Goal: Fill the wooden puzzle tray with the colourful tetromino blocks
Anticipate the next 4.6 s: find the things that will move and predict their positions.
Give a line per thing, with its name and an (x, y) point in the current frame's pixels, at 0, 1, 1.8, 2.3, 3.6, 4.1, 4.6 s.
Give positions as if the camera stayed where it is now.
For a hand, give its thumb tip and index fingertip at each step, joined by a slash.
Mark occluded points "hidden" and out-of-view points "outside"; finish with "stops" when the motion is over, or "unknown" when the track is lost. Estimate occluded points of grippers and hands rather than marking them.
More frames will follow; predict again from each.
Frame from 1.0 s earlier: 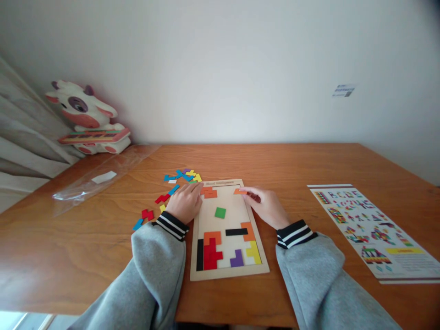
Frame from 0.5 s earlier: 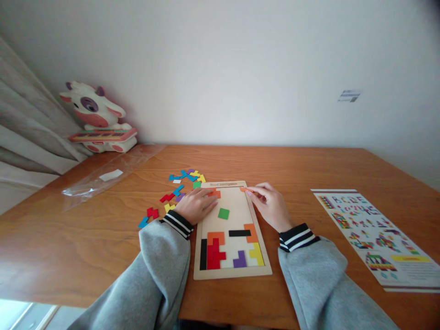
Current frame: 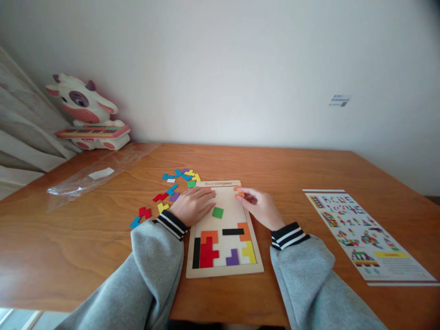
green square block: (218, 213) (218, 212) (236, 197) (246, 188) (254, 192) stops
blue L-shaped block: (186, 178) (186, 178) (186, 178) hidden (182, 185) (189, 184) (211, 200)
left hand: (213, 204)/(217, 197) (221, 219)/(222, 209) (226, 214)/(231, 210) (192, 186)/(195, 178) (184, 185)/(185, 180) (187, 181)/(191, 178) (211, 197)/(213, 193)
right hand: (238, 198)/(236, 193) (237, 200)/(232, 195) (224, 212)/(226, 213) (249, 191)/(246, 192) (250, 192)/(247, 188) (247, 193)/(243, 191) (230, 211)/(231, 198)

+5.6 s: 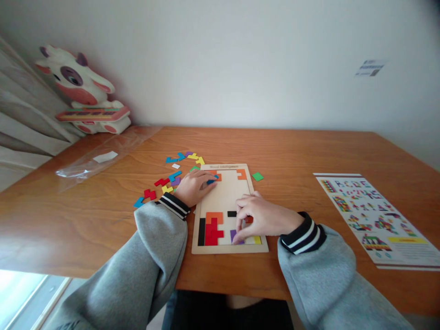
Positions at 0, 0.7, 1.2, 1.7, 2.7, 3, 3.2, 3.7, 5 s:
blue L-shaped block: (212, 181) (212, 180) (215, 181) (228, 188) (242, 225) stops
purple tetromino block: (235, 237) (246, 238) stops
left hand: (215, 183)/(217, 180) (215, 183)/(217, 180) (216, 183)/(217, 177) (231, 192)/(229, 188) (245, 228)/(246, 224) (235, 224)/(247, 212) (240, 231)/(248, 205) (242, 230)/(246, 195) (169, 196)/(170, 185)
right hand: (230, 242)/(240, 235) (241, 240)/(238, 212) (257, 177)/(260, 169) (233, 189)/(231, 188) (244, 190)/(246, 195) (241, 203)/(244, 192) (242, 210)/(245, 191) (242, 211)/(245, 193) (249, 184)/(250, 186)

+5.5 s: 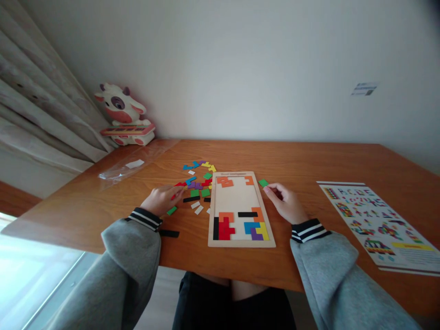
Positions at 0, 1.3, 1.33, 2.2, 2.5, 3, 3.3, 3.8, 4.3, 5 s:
blue L-shaped block: (250, 226) (250, 226) (250, 226) (248, 228) (248, 228) (247, 228) (251, 229) (269, 229) (283, 231) (282, 227)
left hand: (182, 191)/(184, 190) (230, 239)/(236, 234) (230, 239)/(236, 234) (232, 243)/(239, 237) (231, 242)/(238, 232) (232, 242)/(238, 235) (231, 242)/(238, 236) (230, 241)/(236, 234) (187, 212)/(188, 201) (194, 189)/(196, 186)
right hand: (265, 189)/(265, 191) (243, 236)/(239, 229) (243, 237)/(240, 230) (252, 239)/(247, 224) (248, 241)/(243, 229) (247, 233)/(242, 223) (247, 231)/(243, 224) (263, 229)/(262, 224) (276, 230)/(270, 225) (277, 228)/(274, 219)

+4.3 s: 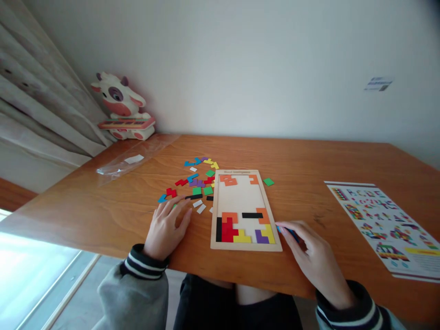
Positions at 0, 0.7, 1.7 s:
left hand: (189, 211)/(190, 199) (197, 186)/(198, 183) (198, 188)/(197, 184)

